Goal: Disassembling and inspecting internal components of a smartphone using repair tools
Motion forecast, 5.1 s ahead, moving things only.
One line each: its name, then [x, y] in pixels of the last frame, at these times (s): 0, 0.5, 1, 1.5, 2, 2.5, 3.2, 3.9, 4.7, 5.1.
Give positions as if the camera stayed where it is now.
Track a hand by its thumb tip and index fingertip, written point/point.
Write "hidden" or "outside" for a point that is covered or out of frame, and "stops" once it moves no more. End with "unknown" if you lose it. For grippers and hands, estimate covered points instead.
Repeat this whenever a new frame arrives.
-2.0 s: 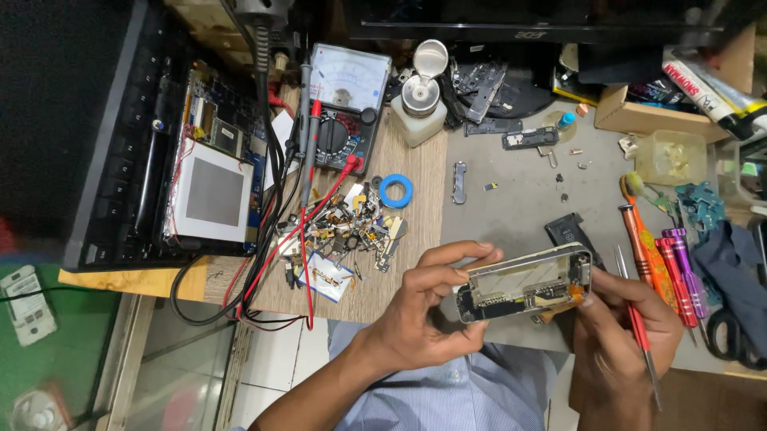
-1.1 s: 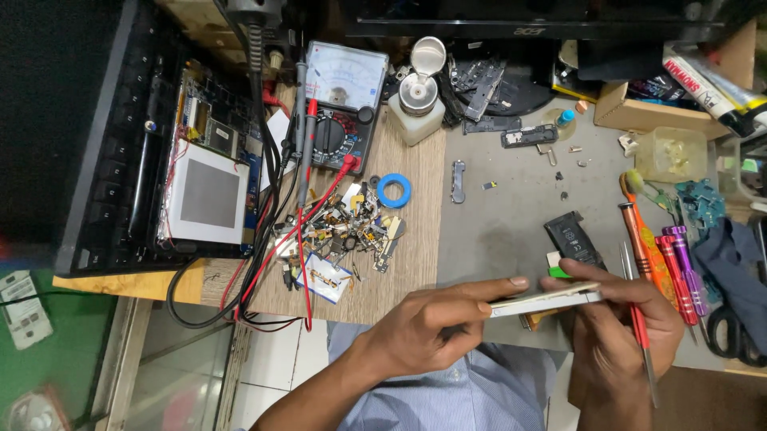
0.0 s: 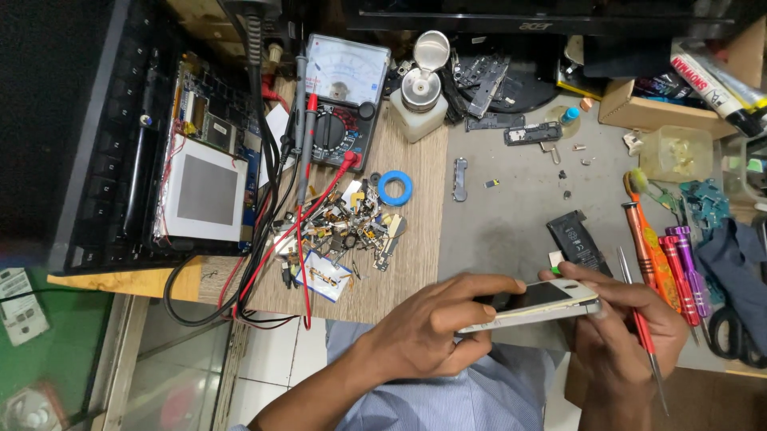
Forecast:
opened white smartphone: [527, 306] [511, 292] [511, 287] [511, 285] [499, 286] [508, 299] [513, 300] stops
red-handled tweezers: [642, 329] [641, 329] [641, 331] [640, 332] [643, 324] [602, 314] [615, 304] [599, 300] [586, 294] [605, 294]
left hand: [490, 325]/[486, 313] [497, 336]/[476, 262] [497, 336]/[471, 258] [496, 318]/[469, 257] [498, 314]/[461, 258] [517, 333]/[476, 272] [513, 333]/[479, 268] [518, 330]/[482, 268] [518, 329]/[480, 266] [516, 335]/[483, 270]
right hand: [592, 305]/[591, 293] [598, 298]/[587, 281] [598, 301]/[586, 280] [601, 303]/[590, 286] [666, 298]/[619, 261] [555, 289]/[583, 277] [568, 278]/[565, 288] [541, 279]/[546, 278] [531, 272]/[528, 273] [589, 277]/[550, 271]

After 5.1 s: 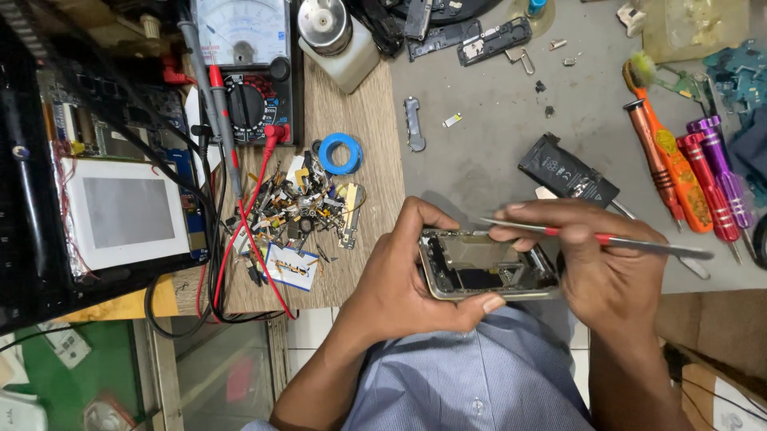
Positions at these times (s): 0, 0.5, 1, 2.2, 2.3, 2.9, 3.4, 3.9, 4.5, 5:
opened white smartphone: [489, 265] [485, 281] [484, 281] [482, 266] [480, 267] [511, 268] [512, 270] [514, 270] [454, 210] [445, 207]
red-handled tweezers: [593, 238] [543, 248] [534, 251] [560, 294] [552, 308] [561, 338] [574, 327] [632, 305] [613, 308] [676, 320]
left hand: [492, 304]/[448, 233] [494, 329]/[461, 239] [493, 330]/[463, 238] [480, 286]/[488, 241] [483, 286]/[490, 244] [446, 282]/[493, 260] [464, 281]/[497, 266] [448, 275]/[498, 263] [454, 242]/[427, 184] [449, 243]/[410, 178]
right hand: [568, 223]/[527, 219] [477, 263]/[496, 245] [493, 245]/[492, 247] [494, 269]/[525, 280] [493, 270]/[515, 290] [525, 322]/[525, 316] [520, 301]/[533, 305] [555, 276]/[603, 279] [564, 282]/[576, 290] [602, 283]/[639, 301]

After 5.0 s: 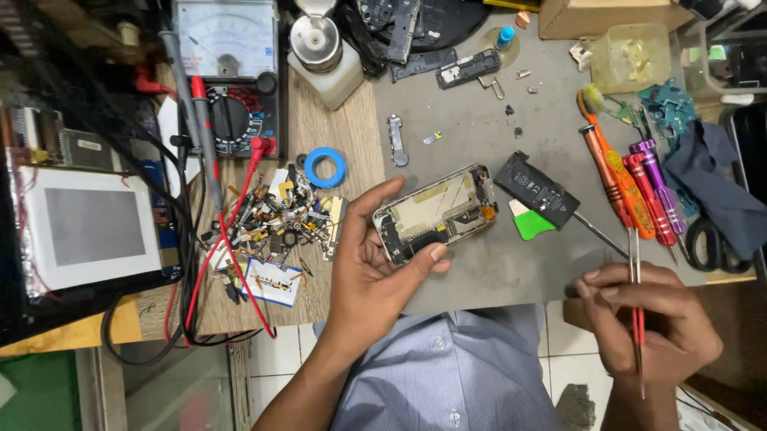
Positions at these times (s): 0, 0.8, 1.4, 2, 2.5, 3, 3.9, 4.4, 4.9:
opened white smartphone: [435, 215] [466, 253] [480, 266] [483, 271] [482, 271] [479, 271] [469, 252] stops
red-handled tweezers: [638, 314] [627, 262] [620, 268] [616, 261] [613, 258] [611, 251] [655, 261] [635, 254] [630, 256]
left hand: [440, 250]/[401, 188] [450, 299]/[435, 217] [454, 305]/[453, 235] [456, 316]/[458, 233] [455, 316]/[460, 229] [454, 315]/[457, 230] [449, 298]/[440, 219] [453, 301]/[443, 223] [453, 302]/[445, 223]
right hand: [573, 284]/[606, 299] [601, 236]/[599, 237] [573, 257]/[586, 225] [555, 222]/[574, 223] [548, 225]/[568, 220] [558, 219]/[583, 211] [592, 225]/[619, 236] [583, 215]/[604, 219] [565, 221]/[590, 220]

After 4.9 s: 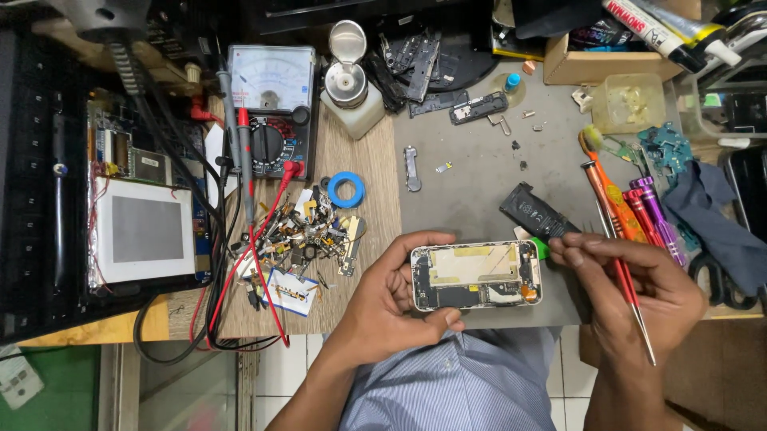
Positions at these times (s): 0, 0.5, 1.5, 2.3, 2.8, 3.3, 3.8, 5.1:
red-handled tweezers: [626, 283] [590, 271] [643, 252] [608, 215] [620, 278] [575, 286] [575, 288] [581, 294]
black phone battery: [539, 217] [537, 216] [593, 214] [571, 177] [577, 181] stops
right hand: [565, 248]/[588, 247] [546, 250]/[563, 235] [602, 234]/[626, 222] [585, 181]/[597, 184] [584, 247]/[575, 227] [507, 317]/[535, 266] [508, 314]/[531, 267] [510, 315]/[540, 272]

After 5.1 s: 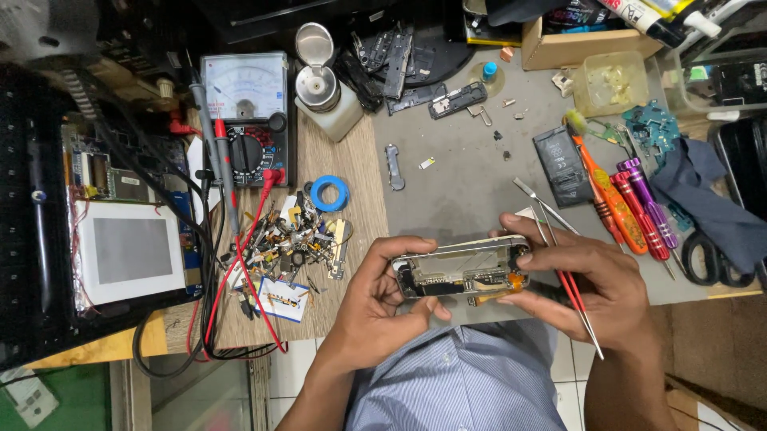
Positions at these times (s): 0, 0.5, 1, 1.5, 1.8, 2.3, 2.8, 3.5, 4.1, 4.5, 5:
opened white smartphone: [461, 268] [460, 270] [453, 273] [454, 269] [455, 268] [459, 271] [481, 264] [447, 297] [433, 287] [428, 283] [421, 278]
red-handled tweezers: [568, 283] [571, 289] [568, 301] [564, 286] [566, 280] [570, 283] [583, 258] [540, 313] [524, 319] [516, 319] [508, 310]
left hand: [444, 306]/[430, 250] [438, 302]/[430, 256] [423, 298]/[418, 257] [437, 297]/[424, 240] [441, 307]/[425, 233] [442, 314]/[430, 241] [466, 321]/[461, 243] [451, 331]/[451, 245] [399, 297]/[442, 281] [386, 300]/[380, 220] [434, 324]/[401, 223]
right hand: [499, 308]/[525, 263] [501, 301]/[527, 267] [497, 309]/[516, 276] [496, 308]/[515, 262] [499, 310]/[518, 218] [506, 314]/[523, 214] [532, 267]/[528, 202] [454, 354]/[476, 249] [466, 350]/[458, 300] [452, 355]/[452, 296] [450, 343]/[450, 290]

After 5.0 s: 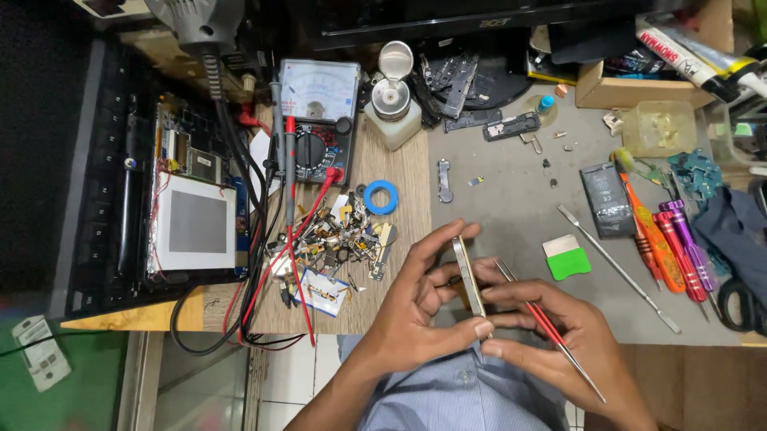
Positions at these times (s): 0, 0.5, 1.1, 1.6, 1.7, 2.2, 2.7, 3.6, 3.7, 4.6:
opened white smartphone: [469, 285] [485, 310] [493, 311] [499, 313] [499, 314] [505, 316] [510, 315] [527, 348] [524, 350] [524, 360]
red-handled tweezers: [548, 328] [570, 347] [568, 357] [570, 367] [571, 367] [573, 364] [568, 368] [592, 366] [580, 366] [574, 371]
left hand: [486, 328]/[462, 230] [482, 338]/[488, 263] [484, 335]/[490, 263] [491, 331]/[499, 265] [492, 331]/[500, 264] [512, 343]/[495, 267] [521, 345]/[499, 266] [546, 379]/[529, 311] [549, 390]/[526, 317] [550, 394]/[532, 340]
right hand: [487, 354]/[490, 303] [514, 340]/[506, 292] [518, 342]/[505, 303] [525, 343]/[511, 300] [528, 342]/[514, 295] [531, 344]/[514, 291] [535, 342]/[520, 289] [530, 373]/[523, 312] [534, 379]/[522, 319] [546, 383]/[519, 327]

